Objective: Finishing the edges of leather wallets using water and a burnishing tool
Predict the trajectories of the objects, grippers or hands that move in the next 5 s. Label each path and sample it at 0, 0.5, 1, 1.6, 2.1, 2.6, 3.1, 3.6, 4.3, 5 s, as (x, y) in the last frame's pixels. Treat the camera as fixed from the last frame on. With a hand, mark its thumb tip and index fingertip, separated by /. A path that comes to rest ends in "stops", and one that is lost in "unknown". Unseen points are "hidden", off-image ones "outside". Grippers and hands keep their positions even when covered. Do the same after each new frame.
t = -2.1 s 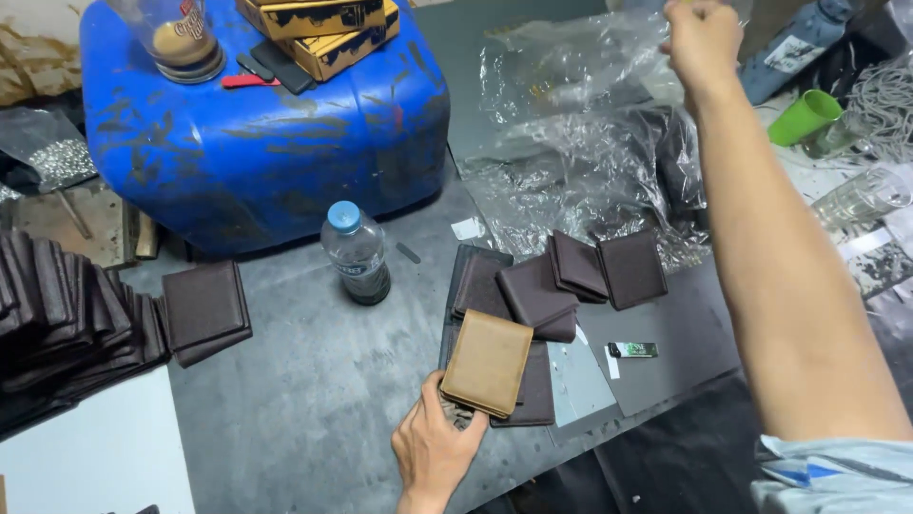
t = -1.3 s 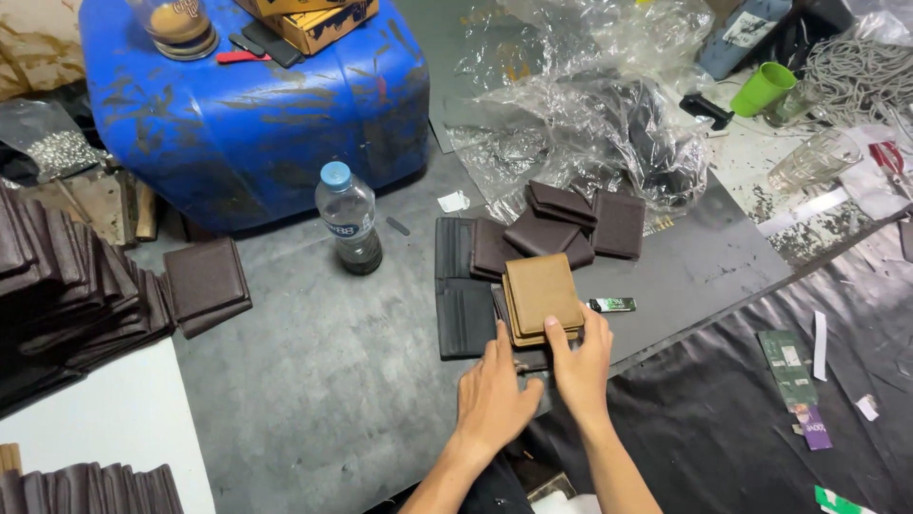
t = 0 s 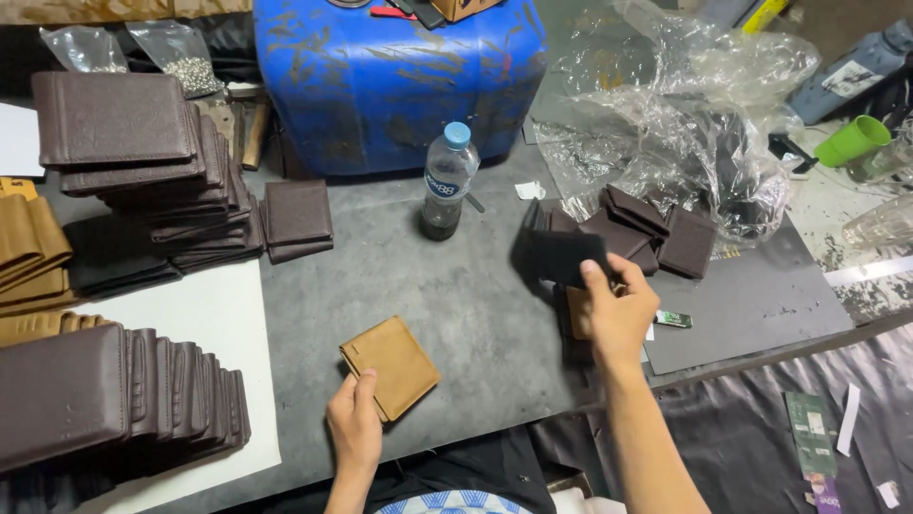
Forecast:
tan leather wallet with card pocket: (391, 367) (397, 366) (399, 364) (400, 363) (408, 360) (398, 371) (406, 367) stops
black leather wallet: (561, 254) (605, 256) (588, 263) stops
small grey burnishing cloth: hidden hidden hidden (377, 418) (374, 385) (389, 384) (404, 382) (435, 362) (424, 354) (504, 311)
left hand: (369, 373)/(362, 407) (374, 371)/(382, 392) (376, 370)/(372, 401) (368, 376)/(390, 364) (380, 374)/(383, 349) (369, 374)/(344, 356) (369, 375)/(381, 337) (424, 373)/(425, 355) (405, 361)/(411, 347) (393, 273)/(387, 254)
right hand: (591, 264)/(596, 261) (657, 266)/(684, 264) (567, 344)/(580, 330) (461, 369)/(453, 352) (431, 396)/(429, 387) (437, 409)/(435, 389) (410, 410)/(421, 359) (437, 362)/(434, 359) (434, 356)/(438, 365) (504, 311)/(503, 298)

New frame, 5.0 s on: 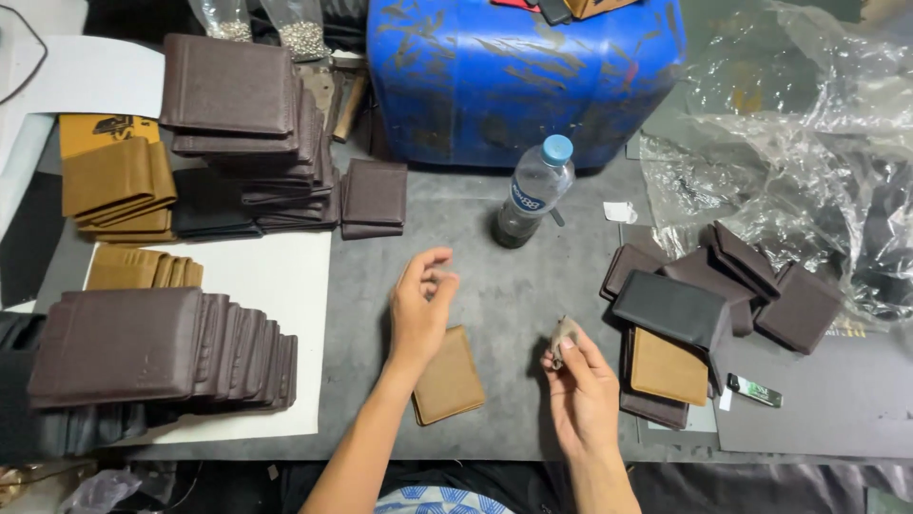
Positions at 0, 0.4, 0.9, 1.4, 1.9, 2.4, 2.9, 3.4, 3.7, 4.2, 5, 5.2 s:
tan leather wallet with card pocket: (449, 377) (449, 377) (449, 377) (449, 377) (449, 377) (449, 377) (449, 377) (449, 377) (447, 377) (433, 406) (443, 379) (446, 378)
plastic water bottle with blue cap: (535, 191) (535, 191) (542, 273) (472, 320) (478, 332) (478, 328) (500, 248) (528, 219) stops
small grey burnishing cloth: (562, 340) (540, 343) (577, 342) (555, 362) (545, 378) (548, 375) (555, 377) (517, 389) (505, 385) (493, 377) (478, 352) (463, 397)
left hand: (455, 278)/(453, 256) (561, 239)/(495, 172) (532, 286)/(532, 235) (452, 310)/(499, 300) (471, 314)/(513, 318) (448, 311)/(510, 309) (519, 277)/(493, 218) (533, 260)/(484, 180) (422, 365)/(435, 321) (417, 456)/(424, 358) (429, 418)/(416, 340) (428, 418)/(416, 341)
right hand: (562, 341)/(563, 324) (550, 339)/(542, 328) (574, 350)/(576, 329) (552, 369)/(554, 347) (544, 380)/(548, 357) (547, 377)/(543, 364) (556, 380)/(550, 364) (520, 393)/(517, 374) (507, 389)/(500, 372) (495, 381)/(490, 365) (491, 365)/(477, 351) (483, 405)/(462, 392)

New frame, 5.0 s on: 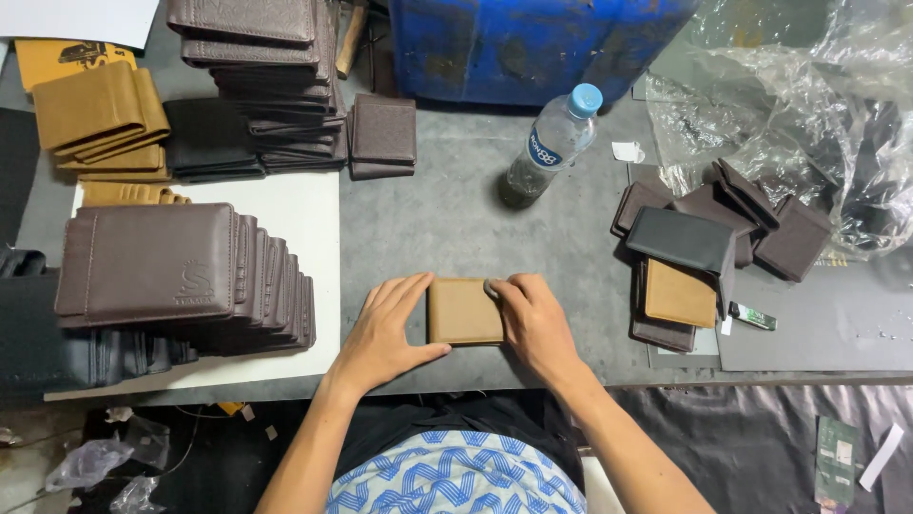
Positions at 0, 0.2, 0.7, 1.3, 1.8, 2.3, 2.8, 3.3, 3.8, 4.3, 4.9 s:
tan leather wallet with card pocket: (465, 311) (468, 312) (468, 312) (469, 309) (465, 307) (461, 310) (477, 294) (479, 298) (467, 306) (472, 304) (471, 300)
small grey burnishing cloth: (494, 288) (483, 331) (494, 306) hidden hidden hidden (430, 294) (418, 298) (491, 272) hidden hidden
right hand: (507, 300)/(492, 287) (502, 337)/(482, 326) (507, 328)/(494, 310) (455, 348)/(447, 325) (480, 327)/(470, 308) (492, 296)/(488, 278) (448, 305)/(440, 283) (427, 318)/(417, 304) (506, 285)/(485, 272) (486, 340)/(482, 312) (467, 347)/(455, 322)

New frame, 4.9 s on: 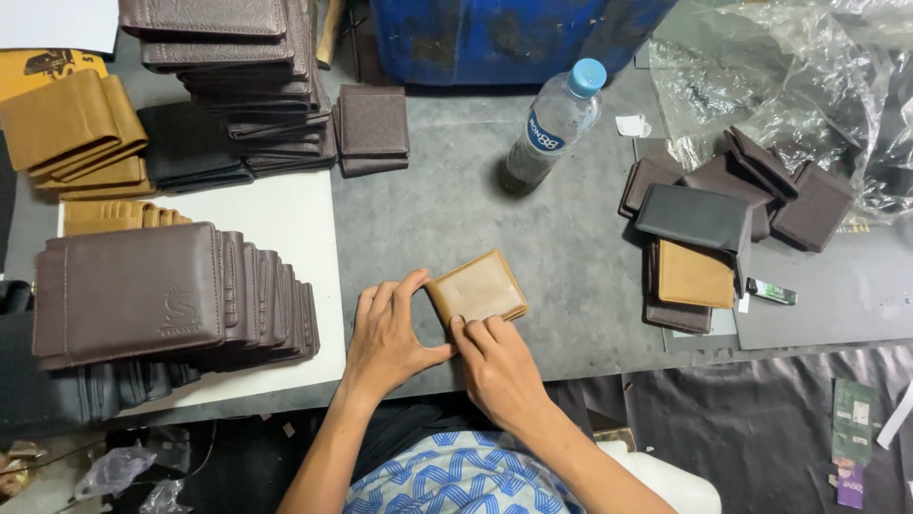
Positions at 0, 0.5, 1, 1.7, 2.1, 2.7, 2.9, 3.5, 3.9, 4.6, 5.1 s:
tan leather wallet with card pocket: (476, 293) (469, 295) (463, 295) (471, 299) (478, 297) (464, 320) (485, 300) (466, 303) (452, 304) (449, 326) (441, 317)
small grey burnishing cloth: hidden hidden hidden hidden hidden (535, 349) (524, 338) (494, 331) (477, 267) (478, 370) (490, 343)
left hand: (453, 351)/(423, 273) (454, 351)/(421, 271) (454, 349)/(422, 269) (449, 348)/(422, 266) (455, 346)/(425, 276) (493, 352)/(446, 285) (492, 346)/(453, 264) (471, 337)/(452, 267) (462, 336)/(437, 274) (457, 364)/(414, 286) (461, 350)/(416, 282)
right hand: (476, 344)/(461, 319) (504, 304)/(495, 275) (500, 287)/(493, 259) (523, 294)/(503, 270) (491, 352)/(474, 318) (544, 352)/(538, 325) (536, 344)/(527, 320) (507, 323)/(495, 301) (485, 281)/(472, 265) (489, 338)/(475, 314) (504, 349)/(485, 336)

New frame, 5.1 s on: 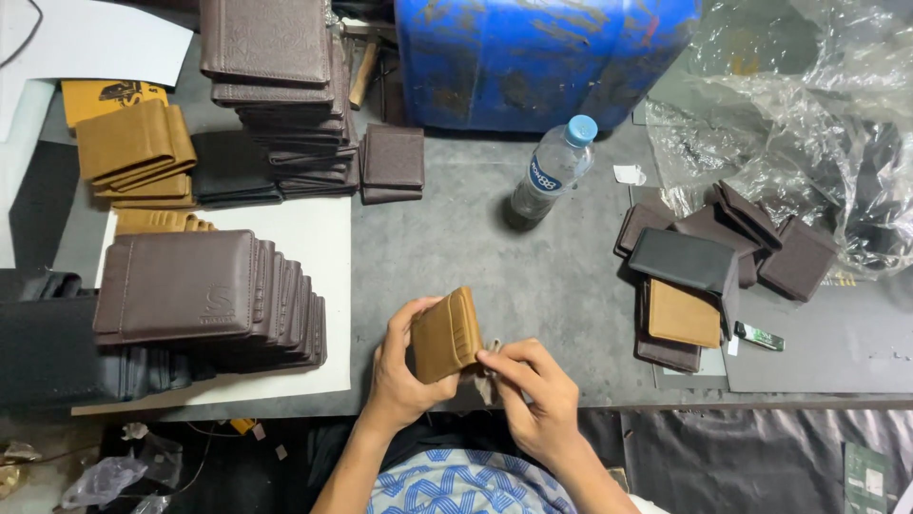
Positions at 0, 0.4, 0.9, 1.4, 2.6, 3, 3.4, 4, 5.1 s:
tan leather wallet with card pocket: (445, 336) (469, 341) (469, 362) (473, 360) (467, 318) (469, 312) (463, 311) (469, 304) (458, 312)
small grey burnishing cloth: (489, 360) (503, 328) (486, 342) (490, 329) (462, 345) (451, 350) (446, 333) hidden hidden
left hand: (462, 368)/(424, 301) (462, 373)/(468, 314) (458, 384)/(474, 323) (468, 382)/(475, 323) (462, 371)/(435, 306) stops
right hand: (502, 367)/(484, 353) (511, 342)/(504, 321) (499, 350)/(486, 336) (500, 343)/(489, 330) (476, 356)/(469, 331) (470, 356)/(461, 336) (465, 332)/(452, 321) (443, 335)/(439, 332) (459, 326)/(454, 319)

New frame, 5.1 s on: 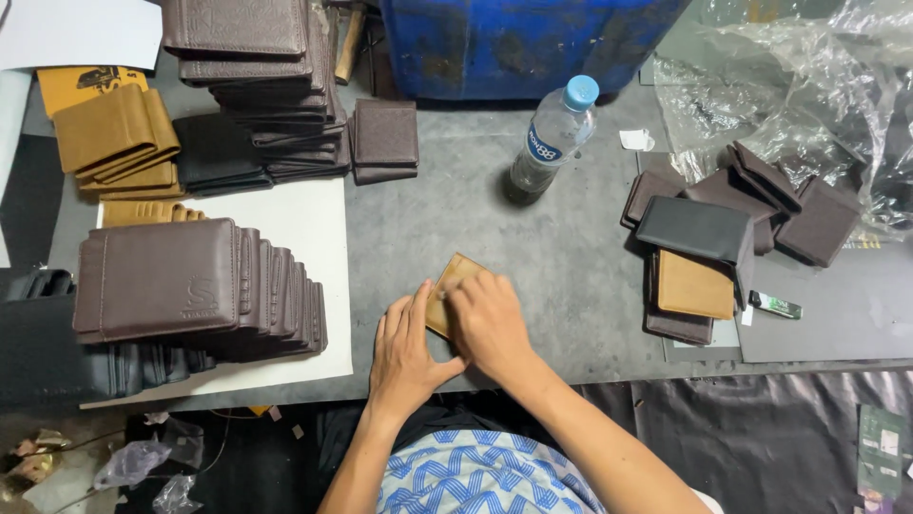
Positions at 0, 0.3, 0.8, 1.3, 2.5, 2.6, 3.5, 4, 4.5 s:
tan leather wallet with card pocket: (455, 290) (463, 290) (451, 300) (459, 293) (480, 315) (482, 312) (496, 302) stops
small grey burnishing cloth: hidden (441, 337) (468, 274) (460, 310) hidden hidden (470, 310) (548, 320) (559, 305)
tan leather card-holder insert: hidden hidden hidden hidden (520, 295) (555, 275) (463, 310) (476, 310) (479, 304)
left hand: (469, 357)/(428, 283) (468, 356)/(428, 284) (468, 356)/(431, 283) (464, 353)/(428, 281) (475, 356)/(461, 283) (475, 353)/(458, 282) (447, 322)/(446, 284) (460, 324)/(458, 279) (465, 265)/(458, 225)
right hand: (456, 304)/(451, 297) (453, 341)/(444, 333) (472, 285)/(469, 276) (469, 327)/(461, 313) (547, 290)/(546, 288) (587, 280)/(587, 278) (485, 318)/(479, 302) (559, 307)/(557, 287) (555, 305)/(560, 279)

